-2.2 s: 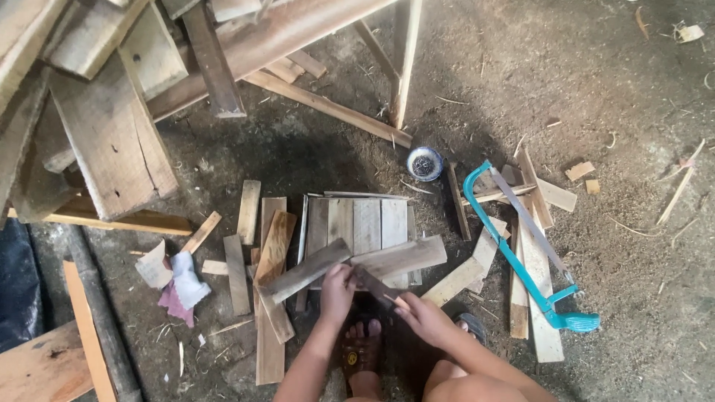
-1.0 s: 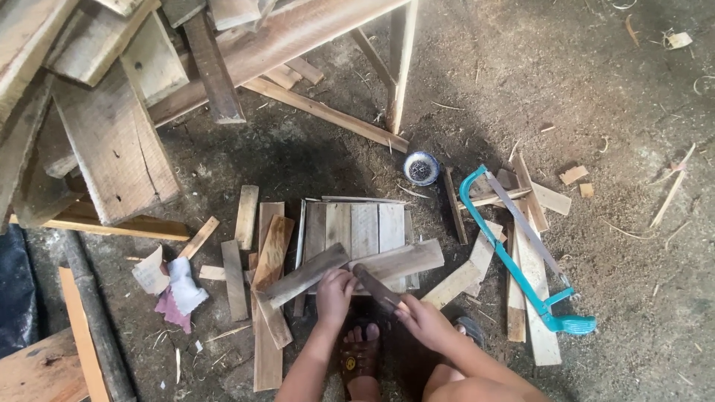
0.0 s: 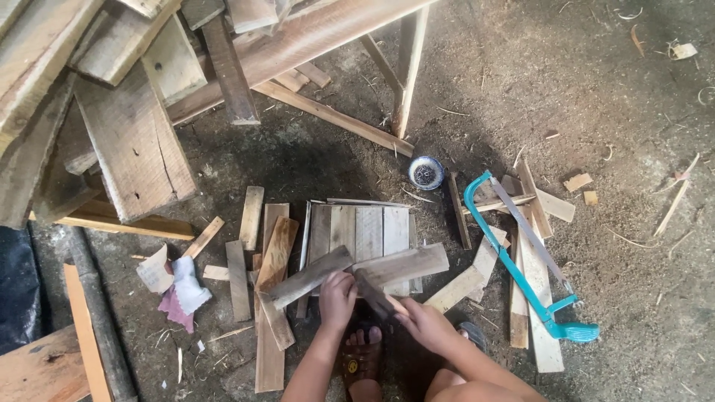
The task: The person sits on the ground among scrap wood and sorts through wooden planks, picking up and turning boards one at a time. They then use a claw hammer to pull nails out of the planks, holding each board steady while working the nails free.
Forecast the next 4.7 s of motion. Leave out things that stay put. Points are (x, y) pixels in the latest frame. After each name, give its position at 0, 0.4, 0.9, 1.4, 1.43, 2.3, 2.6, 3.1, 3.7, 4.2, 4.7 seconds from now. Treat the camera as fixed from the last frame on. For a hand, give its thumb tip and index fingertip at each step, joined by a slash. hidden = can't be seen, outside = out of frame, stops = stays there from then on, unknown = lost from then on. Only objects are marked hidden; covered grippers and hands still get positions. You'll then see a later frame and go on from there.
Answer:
claw hammer: (381, 298) (381, 295) (382, 298) (382, 300) (382, 300) (384, 304) (385, 303) (389, 301) (424, 269) (442, 263) (442, 262)
right hand: (400, 315)/(397, 304) (402, 315)/(398, 294) (402, 317)/(399, 305) (401, 318)/(402, 310) (402, 318)/(401, 309) (407, 324)/(403, 311) (403, 321)/(405, 316) (405, 322)/(405, 311) (430, 293)/(431, 289) (442, 287)/(446, 284) (444, 288)/(447, 284)

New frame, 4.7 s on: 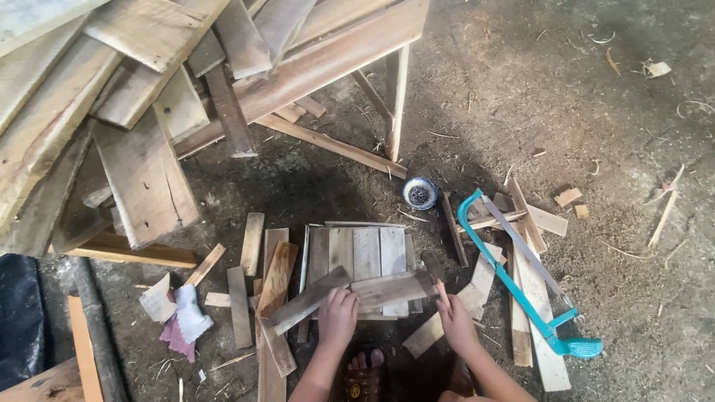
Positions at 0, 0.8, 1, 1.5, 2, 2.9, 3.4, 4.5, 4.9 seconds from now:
claw hammer: (437, 279) (408, 288) (396, 294) (399, 296) (389, 302) (390, 300) (384, 305) (389, 307) (392, 312)
right hand: (439, 304)/(442, 301) (421, 309)/(420, 303) (406, 319)/(404, 313) (410, 324)/(408, 326) (402, 331)/(399, 328) (405, 328)/(404, 326) (399, 330)/(397, 322) (399, 331)/(402, 334) (397, 336)/(399, 328)

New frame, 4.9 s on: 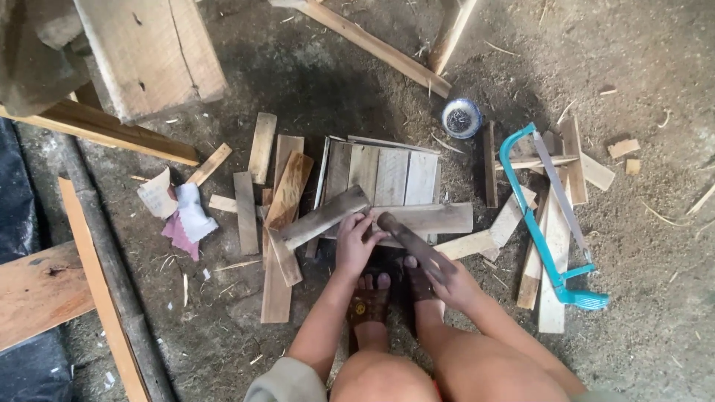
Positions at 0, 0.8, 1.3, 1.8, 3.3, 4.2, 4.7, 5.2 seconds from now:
claw hammer: (420, 248) (434, 249) (416, 251) (407, 244) (430, 241) (438, 222) (438, 223) (435, 238)
left hand: (387, 238)/(373, 214) (386, 238)/(373, 216) (386, 240)/(371, 218) (380, 239)/(368, 217) (388, 230)/(372, 216) (375, 225)/(367, 233) (380, 228)/(368, 234) (380, 238)/(367, 236)
right hand: (423, 273)/(424, 265) (431, 265)/(412, 232) (424, 273)/(418, 266) (417, 267)/(423, 264) (435, 269)/(428, 256) (435, 249)/(433, 256) (435, 249)/(435, 256) (435, 265)/(430, 254)

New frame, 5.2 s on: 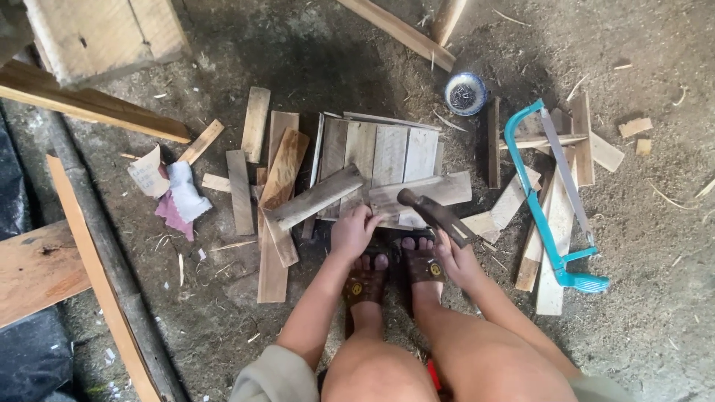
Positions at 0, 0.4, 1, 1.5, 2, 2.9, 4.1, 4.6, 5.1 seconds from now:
claw hammer: (438, 220) (425, 242) (423, 227) (435, 216) (435, 211) (434, 212) (432, 246) (439, 230) (440, 216)
left hand: (381, 220)/(368, 217) (378, 220)/(369, 216) (380, 216)/(371, 217) (381, 220)/(370, 183) (392, 219)/(381, 203) (382, 208)/(376, 216) (390, 226)/(377, 194) (393, 226)/(375, 194) (377, 217)/(377, 211)
right hand: (437, 247)/(432, 236) (427, 264)/(426, 254) (428, 252)/(430, 244) (443, 250)/(437, 231) (441, 239)/(435, 251) (439, 236)/(437, 252) (437, 264)/(438, 257) (444, 253)/(438, 252) (446, 247)/(442, 241)

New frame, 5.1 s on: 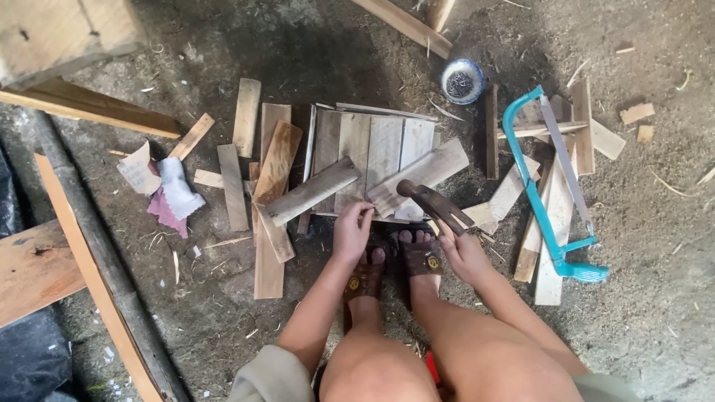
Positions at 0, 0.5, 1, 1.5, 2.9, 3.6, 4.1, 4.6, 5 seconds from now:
claw hammer: (438, 210) (430, 212) (428, 213) (427, 212) (427, 213) (426, 214) (425, 213) (422, 212) (408, 225)
left hand: (374, 212)/(374, 206) (374, 207)/(374, 185) (372, 205)/(368, 174) (371, 206)/(367, 176) (367, 206)/(353, 174) (371, 208)/(359, 177) (374, 210)/(366, 185) (374, 210)/(363, 186) (373, 214)/(356, 183)
right hand: (445, 241)/(440, 235) (433, 238)/(434, 237) (435, 238)/(435, 234) (435, 238)/(436, 234) (433, 237)/(434, 234) (432, 237)/(431, 233) (429, 237)/(431, 232) (434, 240)/(433, 238) (422, 249)/(428, 247)

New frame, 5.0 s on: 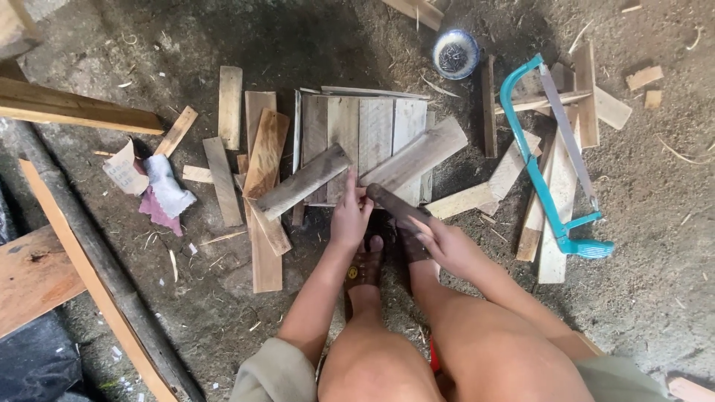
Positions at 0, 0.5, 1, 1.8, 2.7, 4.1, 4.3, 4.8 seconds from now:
claw hammer: (404, 212) (401, 215) (402, 212) (405, 211) (416, 208) (406, 210) (426, 203) (432, 195)
left hand: (368, 201)/(348, 170) (367, 201)/(344, 169) (368, 200)/(344, 170) (369, 199)/(345, 169) (387, 210)/(364, 176) (385, 207)/(365, 177) (386, 209)/(365, 177) (390, 204)/(360, 177)
right hand: (420, 238)/(426, 234) (421, 240)/(423, 230) (421, 238)/(423, 228) (419, 236)/(422, 228) (430, 238)/(432, 232) (423, 238)/(421, 227) (431, 235)/(424, 215) (433, 226)/(435, 233)

